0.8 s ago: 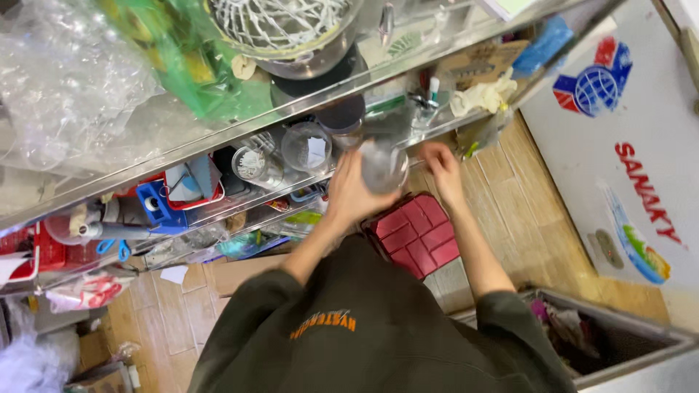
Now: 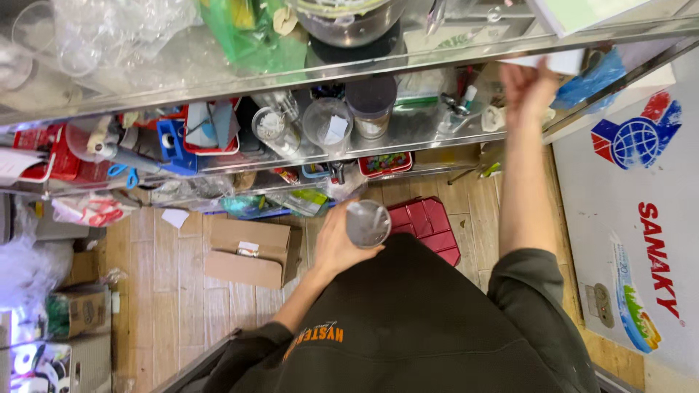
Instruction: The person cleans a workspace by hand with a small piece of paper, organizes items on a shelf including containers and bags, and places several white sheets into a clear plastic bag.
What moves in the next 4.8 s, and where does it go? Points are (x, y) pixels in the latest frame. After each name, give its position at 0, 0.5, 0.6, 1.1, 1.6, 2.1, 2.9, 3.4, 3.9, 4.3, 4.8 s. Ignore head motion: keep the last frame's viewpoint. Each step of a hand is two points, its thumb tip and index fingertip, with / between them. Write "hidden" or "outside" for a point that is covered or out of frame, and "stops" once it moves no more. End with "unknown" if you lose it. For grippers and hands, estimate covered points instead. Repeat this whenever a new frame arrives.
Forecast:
clear plastic cup of white sticks: (367, 223) (413, 187) (422, 156) (467, 216) (454, 225) (414, 110) (457, 187) hidden hidden hidden hidden
purple paper punch: hidden hidden hidden hidden hidden (330, 108) outside outside outside outside outside
large white sheet: (552, 62) (562, 83) (562, 83) (562, 83) (562, 83) (562, 83) (562, 83) (562, 83) hidden hidden hidden
left hand: (378, 248)/(352, 199) (418, 213)/(395, 157) (429, 188)/(405, 132) (444, 66)/(432, 49) (396, 9)/(389, 17) (321, 153)/(326, 157) (515, 390)/(521, 374) outside outside outside outside
right hand: (544, 63)/(534, 55) (527, 120)/(520, 112) (479, 152)/(486, 137) (432, 235)/(460, 227) (417, 245)/(443, 241) (391, 131)/(438, 121) outside/(517, 368) outside outside outside outside

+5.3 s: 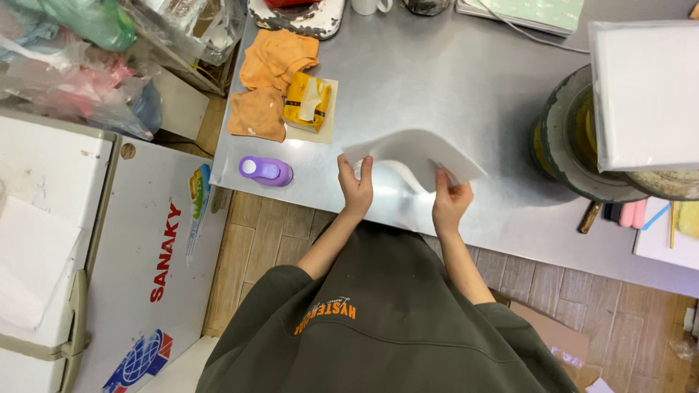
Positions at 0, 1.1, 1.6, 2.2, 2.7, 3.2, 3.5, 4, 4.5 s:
purple paper punch: (266, 171) (266, 171) (266, 171) (266, 171) (302, 188) (396, 178) stops
bunch of white paper sheets: (413, 155) (501, 173) (483, 172) (485, 181) (504, 186) (536, 241) (515, 249) (493, 215) (488, 222)
yellow tissue pack: (308, 102) (344, 125) (337, 138) (323, 134) (305, 114) stops
small cream paper: (320, 126) (365, 143) (365, 153) (349, 151) (325, 134) stops
left hand: (370, 158)/(360, 150) (367, 151)/(370, 129) (355, 165)/(364, 141) (342, 156)/(349, 136) (316, 191)/(306, 186) (372, 143)/(361, 131) (380, 156)/(377, 129) (301, 233)/(295, 213) (375, 169)/(370, 142)
right hand: (438, 175)/(439, 168) (505, 204)/(501, 202) (492, 202)/(489, 202) (492, 212)/(490, 213) (510, 212)/(515, 206) (528, 224)/(514, 217) (511, 236)/(498, 230) (484, 215)/(479, 210) (481, 228)/(475, 223)

